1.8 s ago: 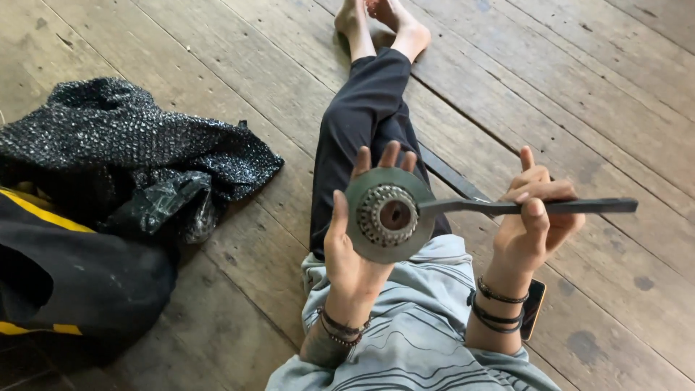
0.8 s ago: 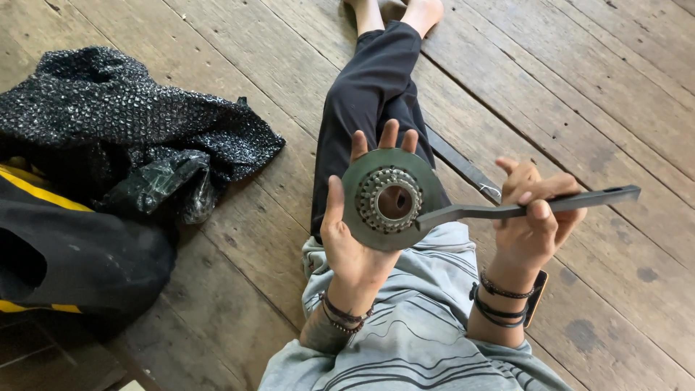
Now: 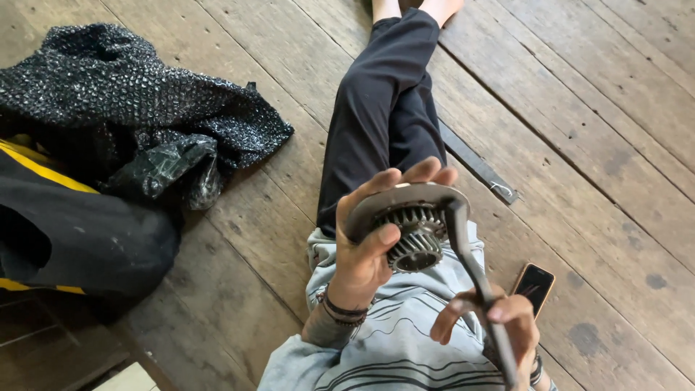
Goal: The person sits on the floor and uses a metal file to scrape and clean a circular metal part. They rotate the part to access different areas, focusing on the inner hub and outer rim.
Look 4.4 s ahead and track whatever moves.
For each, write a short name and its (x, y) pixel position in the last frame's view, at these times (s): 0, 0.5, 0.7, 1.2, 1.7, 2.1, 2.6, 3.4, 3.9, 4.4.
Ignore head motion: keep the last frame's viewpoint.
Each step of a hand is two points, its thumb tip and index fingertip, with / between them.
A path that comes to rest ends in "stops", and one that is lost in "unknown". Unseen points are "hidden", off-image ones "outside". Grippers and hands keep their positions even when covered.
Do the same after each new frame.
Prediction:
round metal gear disc: (409, 225) (412, 231) (421, 250) (419, 260) (458, 276) (458, 278) (432, 230) (468, 228) (496, 221) (506, 223)
dark long-handled file tool: (481, 291) (470, 282) (468, 275) (463, 231) (473, 283) (482, 270) (504, 198) (568, 189) (604, 192) (610, 210)
left hand: (397, 231)/(397, 175) (388, 245)/(405, 200) (383, 247)/(416, 219) (366, 244)/(404, 218) (417, 302)/(452, 271) (418, 302)/(453, 272) (413, 222)/(428, 206) (448, 224)/(435, 222) (460, 230)/(442, 246) (453, 238)/(454, 230)
right hand: (521, 380)/(492, 317) (477, 307)/(482, 283) (454, 298)/(463, 280) (454, 280)/(459, 268) (468, 284)/(449, 260) (473, 262)/(458, 257) (482, 243)/(458, 202) (508, 195)/(489, 204) (570, 191)/(539, 197) (571, 199)/(546, 206)

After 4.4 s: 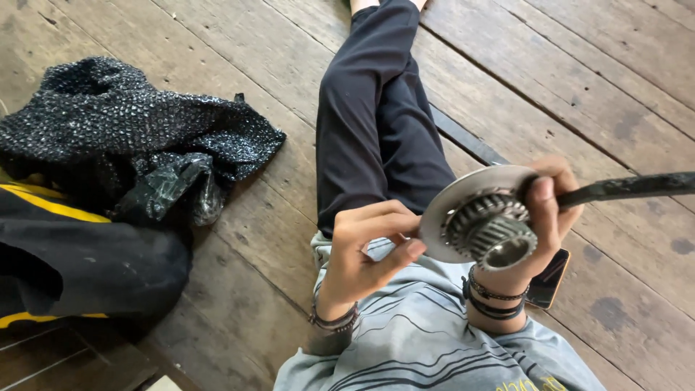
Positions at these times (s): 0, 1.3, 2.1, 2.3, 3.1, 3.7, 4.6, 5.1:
round metal gear disc: (483, 218) (394, 228) (426, 272) (427, 281) (414, 277) (417, 272) (417, 269) (423, 270)
dark long-handled file tool: (592, 192) (482, 218) (481, 216) (479, 230) (502, 225) (507, 223) (502, 222) (510, 223)
left hand: (424, 242)/(430, 231) (428, 265)/(403, 209) (451, 284)/(448, 230) (453, 306)/(452, 238) (436, 308)/(452, 227) (444, 285)/(448, 226) (442, 289)/(451, 222) (446, 289)/(454, 225)
right hand: (550, 185)/(528, 194) (450, 243)/(469, 153) (485, 239)/(478, 202) (475, 264)/(477, 217) (446, 289)/(466, 236) (458, 272)/(479, 229) (458, 271)/(474, 225) (471, 275)/(489, 226)

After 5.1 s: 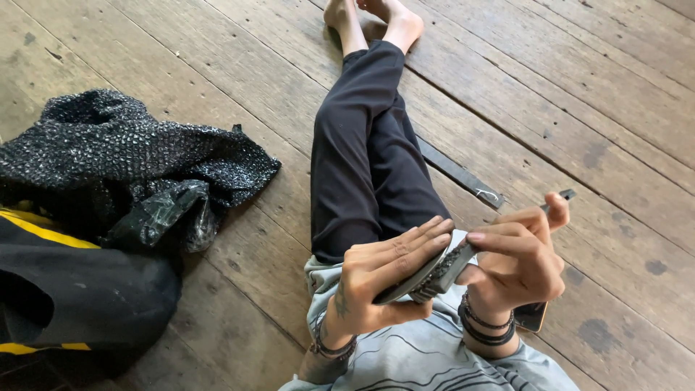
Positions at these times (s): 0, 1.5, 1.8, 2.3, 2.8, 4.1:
round metal gear disc: (419, 279) (410, 281) (414, 278) (416, 271) (408, 175) (331, 132)
dark long-handled file tool: (494, 236) (485, 235) (488, 231) (486, 232) (460, 160) (369, 38)
left hand: (441, 297)/(445, 237) (441, 300)/(441, 236) (442, 296)/(440, 231) (447, 295)/(446, 226) (432, 188)/(428, 139) (343, 132)/(333, 115)
right hand: (463, 283)/(476, 240) (438, 288)/(453, 243) (451, 276)/(465, 231) (450, 276)/(462, 236) (434, 187)/(447, 171) (369, 42)/(369, 35)

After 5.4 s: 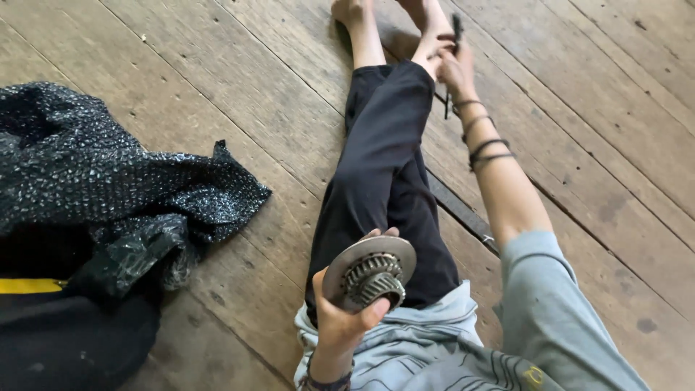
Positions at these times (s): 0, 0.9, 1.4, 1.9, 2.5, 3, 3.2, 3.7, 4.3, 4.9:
round metal gear disc: (370, 277) outside outside outside outside (416, 363) (409, 364) (401, 265) (433, 230) (439, 332)
dark long-handled file tool: (453, 63) outside (490, 380) (486, 383) (529, 376) (579, 380) (603, 352) (671, 332) (613, 233) outside
left hand: (389, 300)/(380, 237) outside outside/(445, 388) outside outside outside/(388, 294) (384, 335)/(383, 312) (375, 245)/(368, 201) (424, 190)/(406, 190) (421, 287)/(410, 272)
right hand: (440, 51)/(437, 37) outside/(595, 388) outside/(469, 359) outside/(484, 367) (489, 382)/(521, 348) (565, 361)/(584, 360) outside/(588, 333) (671, 362)/(669, 317) (626, 233)/(594, 223) outside/(651, 361)

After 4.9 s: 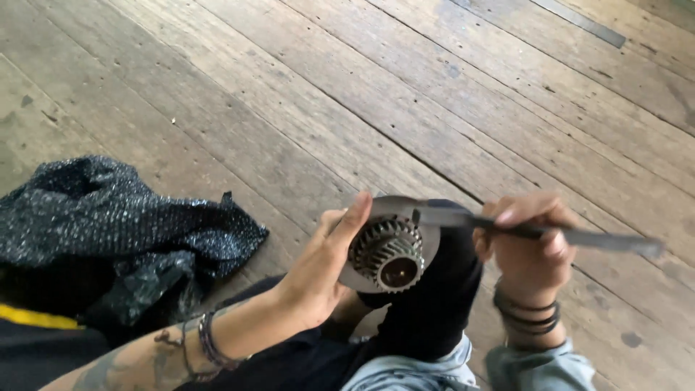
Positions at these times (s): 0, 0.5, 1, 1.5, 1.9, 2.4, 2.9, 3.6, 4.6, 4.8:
round metal gear disc: (388, 248) (356, 269) (350, 249) (370, 255) (382, 270) (381, 264) (389, 278) (387, 276) (385, 271) (377, 260)
dark long-handled file tool: (532, 231) (508, 248) (450, 228) (419, 229) (425, 221) (416, 224) (420, 221) (432, 219) (446, 204) (455, 216)
left hand: (363, 198)/(369, 220) (311, 225)/(355, 231) (301, 232)/(347, 220) (333, 250)/(368, 246) (339, 268)/(355, 276) (347, 252)/(378, 258) (353, 290)/(339, 268) (356, 289)/(335, 265) (327, 252)/(401, 257) (321, 240)/(381, 237)
right hand: (548, 233)/(505, 225) (527, 249)/(500, 236) (458, 226)/(438, 226) (418, 233)/(407, 228) (425, 224)/(414, 216) (416, 225)/(418, 221) (414, 224)/(417, 219) (427, 222)/(431, 218) (449, 204)/(450, 204) (468, 212)/(458, 213)

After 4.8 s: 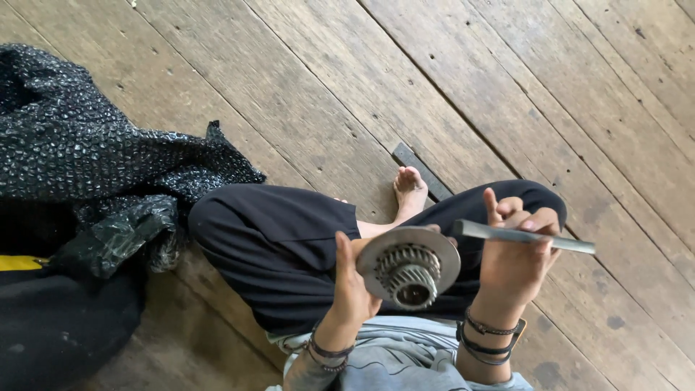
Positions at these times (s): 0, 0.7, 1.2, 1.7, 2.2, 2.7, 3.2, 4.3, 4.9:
round metal gear disc: (408, 269) (386, 240) (389, 222) (376, 235) (375, 240) (375, 241) (384, 227) (302, 117) (363, 138)
dark long-handled file tool: (523, 237) (513, 261) (491, 249) (485, 256) (477, 265) (518, 254) (522, 295) (401, 110) (450, 66)
left hand: (341, 233)/(416, 237) (322, 218)/(364, 210) (307, 216)/(361, 164) (323, 228)/(344, 199) (319, 235)/(357, 188) (318, 233)/(359, 188) (319, 212)/(381, 159) (293, 137)/(321, 58) (333, 115)/(373, 101)
right hand: (546, 240)/(526, 233) (529, 260)/(500, 261) (496, 246)/(476, 247) (489, 252)/(473, 254) (480, 261)/(464, 266) (529, 244)/(508, 252) (545, 325)/(514, 297) (407, 123)/(391, 106) (474, 77)/(453, 54)

